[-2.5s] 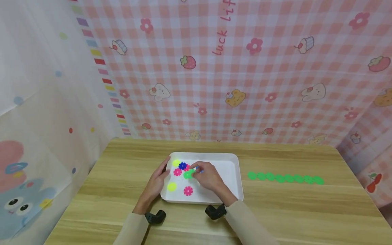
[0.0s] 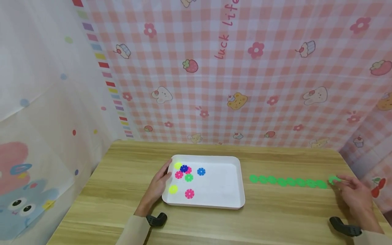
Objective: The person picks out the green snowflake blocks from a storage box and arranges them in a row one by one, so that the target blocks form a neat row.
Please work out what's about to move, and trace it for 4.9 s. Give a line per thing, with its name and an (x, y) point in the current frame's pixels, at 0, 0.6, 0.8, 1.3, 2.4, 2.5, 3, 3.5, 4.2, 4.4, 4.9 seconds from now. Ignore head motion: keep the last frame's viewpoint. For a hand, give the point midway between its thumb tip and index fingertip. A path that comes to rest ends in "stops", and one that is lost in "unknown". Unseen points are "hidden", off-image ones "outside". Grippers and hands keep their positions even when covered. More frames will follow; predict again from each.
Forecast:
right hand: (328, 175) (325, 178) (325, 178) (324, 179) (288, 161) (281, 159) (245, 156) (212, 164) (189, 174) stops

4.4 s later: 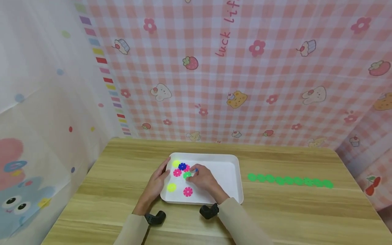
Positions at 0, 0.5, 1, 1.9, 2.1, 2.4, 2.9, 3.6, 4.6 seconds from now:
green snowflake block: (187, 176) (187, 176) (188, 177) (188, 177) (189, 178) (192, 177) (203, 171) (227, 163) (284, 167)
right hand: (188, 173) (187, 173) (188, 174) (188, 173) (189, 173) (192, 173) (203, 167) (226, 160) (282, 163)

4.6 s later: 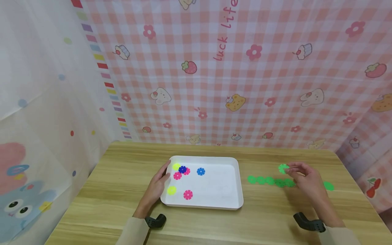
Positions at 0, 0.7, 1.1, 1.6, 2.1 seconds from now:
green snowflake block: (284, 169) (331, 182) (345, 187) (342, 187) (340, 186)
right hand: (282, 165) (327, 178) (342, 181) (339, 182) (339, 184)

